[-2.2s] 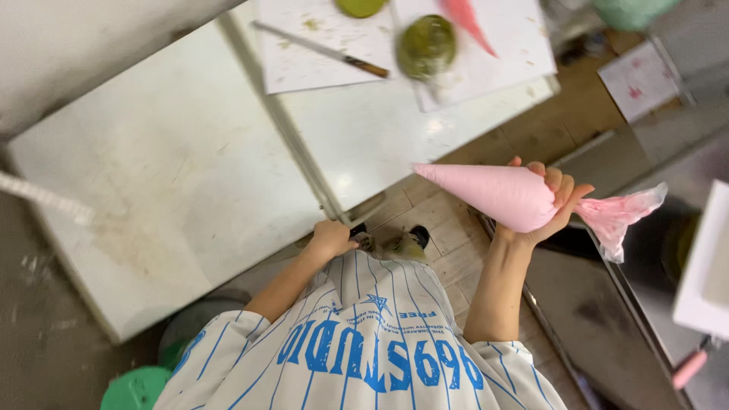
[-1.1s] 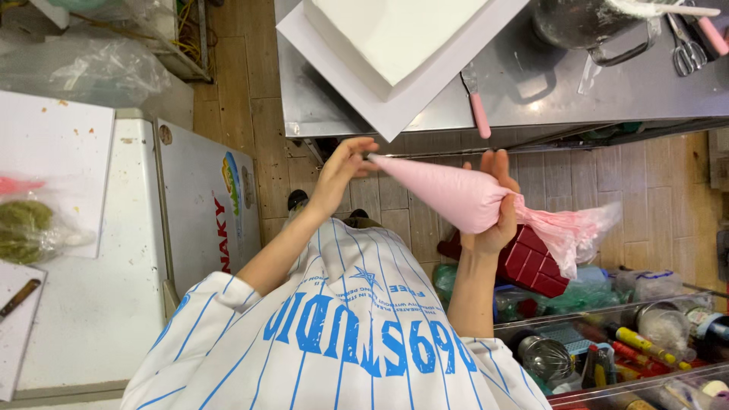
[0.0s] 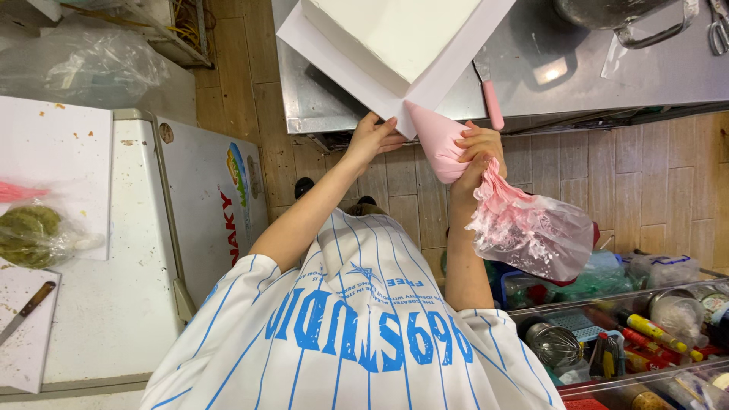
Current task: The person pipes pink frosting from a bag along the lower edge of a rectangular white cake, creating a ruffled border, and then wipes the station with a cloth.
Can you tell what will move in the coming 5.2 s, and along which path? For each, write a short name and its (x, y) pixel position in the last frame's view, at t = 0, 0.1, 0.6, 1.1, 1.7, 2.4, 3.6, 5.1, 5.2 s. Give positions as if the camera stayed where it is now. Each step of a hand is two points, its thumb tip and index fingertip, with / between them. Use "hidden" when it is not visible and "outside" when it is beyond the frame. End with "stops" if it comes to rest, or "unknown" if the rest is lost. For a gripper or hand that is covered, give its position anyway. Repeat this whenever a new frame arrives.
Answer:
pale pink piping bag: (456, 154) (458, 155) (478, 159) (496, 162) (512, 168) (517, 171) (543, 242) (533, 214) (533, 214)
white rectangular cake on board: (399, 32) (404, 33) (438, 32) (471, 36) (499, 42) (510, 49) (516, 55) (500, 60) (501, 61)
left hand: (393, 117)/(395, 115) (396, 117)/(398, 115) (416, 117)/(416, 115) (436, 118)/(436, 116) (451, 122)/(450, 121) (454, 125)/(453, 126) (394, 47)/(404, 56) (435, 102)/(441, 113) (436, 101)/(442, 114)
right hand: (484, 156)/(462, 158) (487, 158)/(465, 160) (510, 166)/(484, 165) (533, 166)/(504, 164) (550, 180)/(518, 176) (555, 192)/(520, 190) (579, 262)/(590, 249) (577, 240)/(543, 224) (578, 238)/(542, 225)

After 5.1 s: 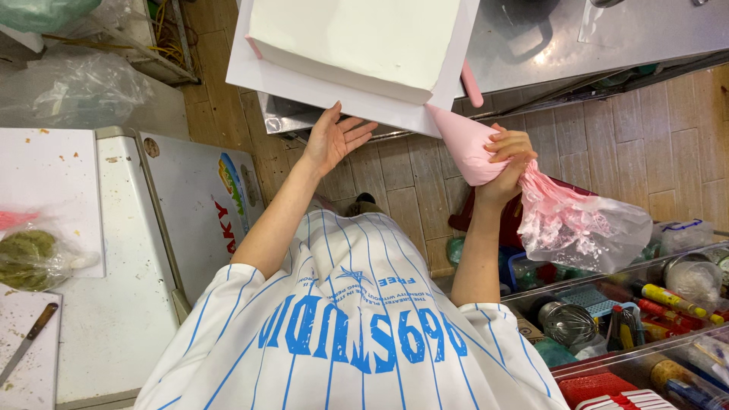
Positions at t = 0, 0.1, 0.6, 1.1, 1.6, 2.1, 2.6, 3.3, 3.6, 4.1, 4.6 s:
pale pink piping bag: (481, 154) (481, 154) (485, 154) (491, 157) (494, 158) (519, 167) (494, 156) (438, 181) (443, 183) (452, 189) (499, 177)
white rectangular cake on board: (355, 40) (356, 40) (353, 40) (354, 39) (351, 39) (351, 40) (358, 54) (364, 47) (367, 47) (368, 47) (338, 55)
left hand: (336, 103)/(353, 105) (336, 103)/(355, 105) (335, 103)/(353, 103) (335, 102)/(350, 103) (335, 104)/(347, 103) (317, 105)/(330, 103) (294, 114)/(318, 110) (350, 135)/(355, 134) (358, 137)/(362, 135) (356, 138)/(358, 134) (256, 115)/(267, 110)
right hand: (532, 156)/(496, 156) (532, 153)/(496, 157) (541, 156)/(504, 159) (557, 163)/(514, 164) (561, 167)/(516, 164) (598, 186)/(548, 173) (567, 163)/(522, 159) (498, 198)/(454, 191) (498, 202)/(455, 195) (516, 209)/(467, 200) (566, 194)/(520, 183)

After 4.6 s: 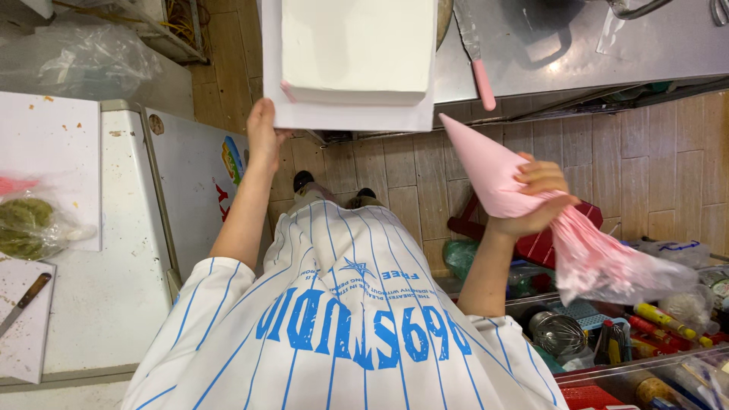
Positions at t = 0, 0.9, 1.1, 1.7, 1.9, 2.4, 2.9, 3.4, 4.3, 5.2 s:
pale pink piping bag: (509, 182) (454, 158) (454, 159) (459, 163) (462, 165) (458, 160) (456, 159) (461, 162) (476, 161) (422, 158)
white rectangular cake on board: (354, 48) (343, 50) (344, 50) (344, 50) (344, 50) (345, 50) (344, 50) (343, 49) (342, 48) (334, 44)
round metal cake turntable: (442, 20) (431, 25) (432, 26) (432, 26) (432, 26) (432, 26) (432, 26) (432, 26) (432, 26) (419, 33)
left hand: (267, 102)/(279, 98) (247, 75)/(260, 75) (247, 75)/(258, 75) (246, 75)/(257, 74) (246, 76)/(259, 75) (247, 74)/(261, 75) (247, 75)/(260, 75) (247, 75)/(260, 75) (247, 75)/(261, 76) (312, 106)/(316, 100)
right hand: (576, 204)/(530, 190) (500, 156)/(466, 161) (502, 158)/(467, 164) (512, 164)/(474, 170) (516, 167)/(478, 173) (506, 154)/(472, 161) (500, 153)/(470, 162) (514, 161)/(476, 168) (538, 173)/(491, 166) (465, 152)/(433, 161)

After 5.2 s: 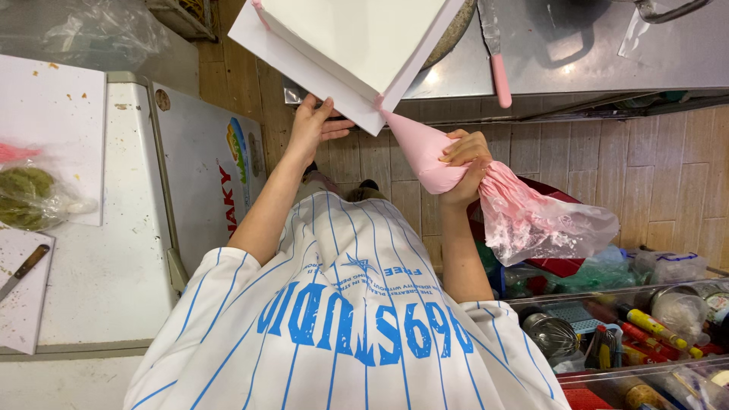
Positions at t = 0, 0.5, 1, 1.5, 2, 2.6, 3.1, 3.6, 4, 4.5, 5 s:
pale pink piping bag: (442, 162) (442, 163) (446, 165) (449, 165) (525, 156) (536, 164) (507, 157) (469, 141) (467, 140) (470, 142) (473, 144)
white rectangular cake on board: (355, 34) (355, 35) (354, 35) (353, 34) (351, 30) (369, 15) (412, 17) stops
round metal cake turntable: (451, 32) (453, 34) (453, 34) (453, 34) (448, 44) (374, 69) (347, 53) stops
left hand: (328, 98)/(332, 91) (326, 97)/(332, 92) (325, 97)/(330, 91) (325, 96)/(331, 91) (306, 84)/(314, 84) (309, 67)/(325, 68) (368, 68)/(357, 69) (367, 65)/(366, 69) stops
right hand: (487, 159)/(452, 165) (489, 160)/(454, 168) (499, 168)/(459, 171) (508, 173)/(464, 172) (599, 178)/(581, 152) (606, 180)/(582, 161) (568, 161)/(532, 164) (514, 144)/(474, 145) (511, 142)/(473, 144) (516, 147)/(478, 150) (521, 150)/(483, 151)

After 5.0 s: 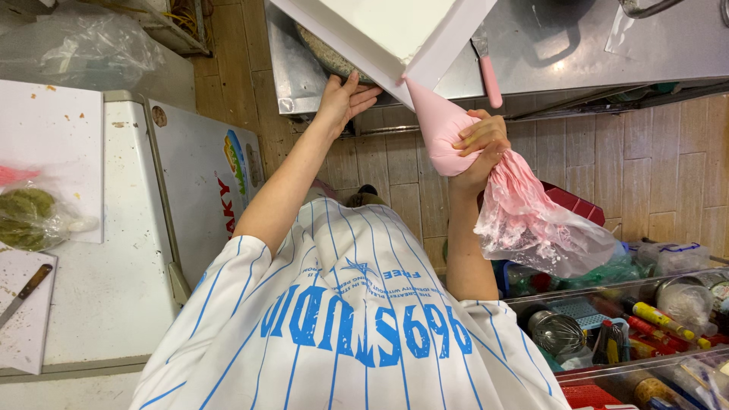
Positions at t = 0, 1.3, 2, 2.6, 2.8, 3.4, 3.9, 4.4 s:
pale pink piping bag: (458, 141) (487, 143) (465, 136) (498, 139) (551, 139) (492, 155) (457, 128) (453, 129)
round metal cake turntable: (330, 55) (326, 55) (326, 55) (326, 55) (321, 51) (312, 45) (326, 56) (329, 56)
left hand: (353, 70)/(356, 74) (348, 72)/(351, 75) (349, 74)/(351, 75) (346, 73)/(347, 74) (338, 68)/(341, 70) (372, 107)/(365, 88) (384, 106)/(388, 93) (387, 107)/(396, 94)
right hand: (505, 144)/(469, 147) (558, 159)/(509, 151) (523, 146)/(484, 142) (584, 152)/(539, 147) (608, 165)/(613, 116) (550, 145)/(524, 150) (505, 125)/(472, 128) (501, 121)/(466, 129)

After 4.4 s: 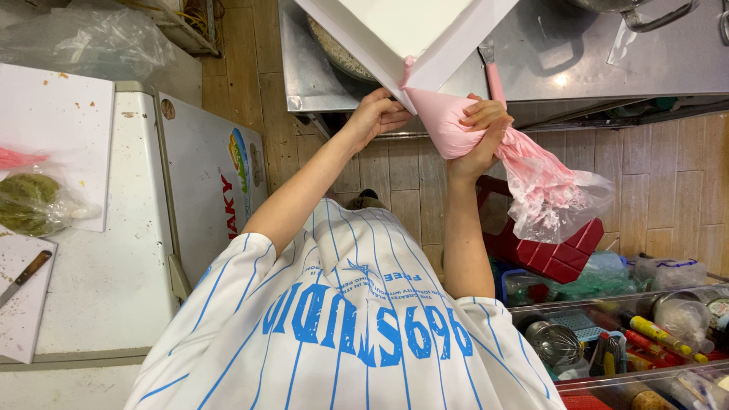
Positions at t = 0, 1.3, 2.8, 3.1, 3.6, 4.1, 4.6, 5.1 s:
pale pink piping bag: (460, 126) (453, 128) (464, 138) (485, 144) (503, 147) (474, 147) (429, 111) (443, 115)
white rectangular cake on board: (408, 25) (420, 11) (423, 25) (423, 28) (425, 27) (428, 16) (410, 8) (406, 7)
round metal cake turntable: (339, 52) outside outside stops
left hand: (395, 105)/(404, 93) (340, 94)/(340, 79) (334, 89)/(338, 79) (334, 91)/(339, 79) (336, 89)/(341, 78) (340, 94)/(342, 81) (342, 102)/(343, 91) (340, 101)/(340, 88)
right hand: (509, 119)/(473, 127) (514, 128)/(481, 133) (524, 152)/(487, 150) (546, 165)/(510, 160) (566, 174)/(531, 163) (536, 156)/(499, 159) (491, 104)/(452, 114) (507, 107)/(467, 118)

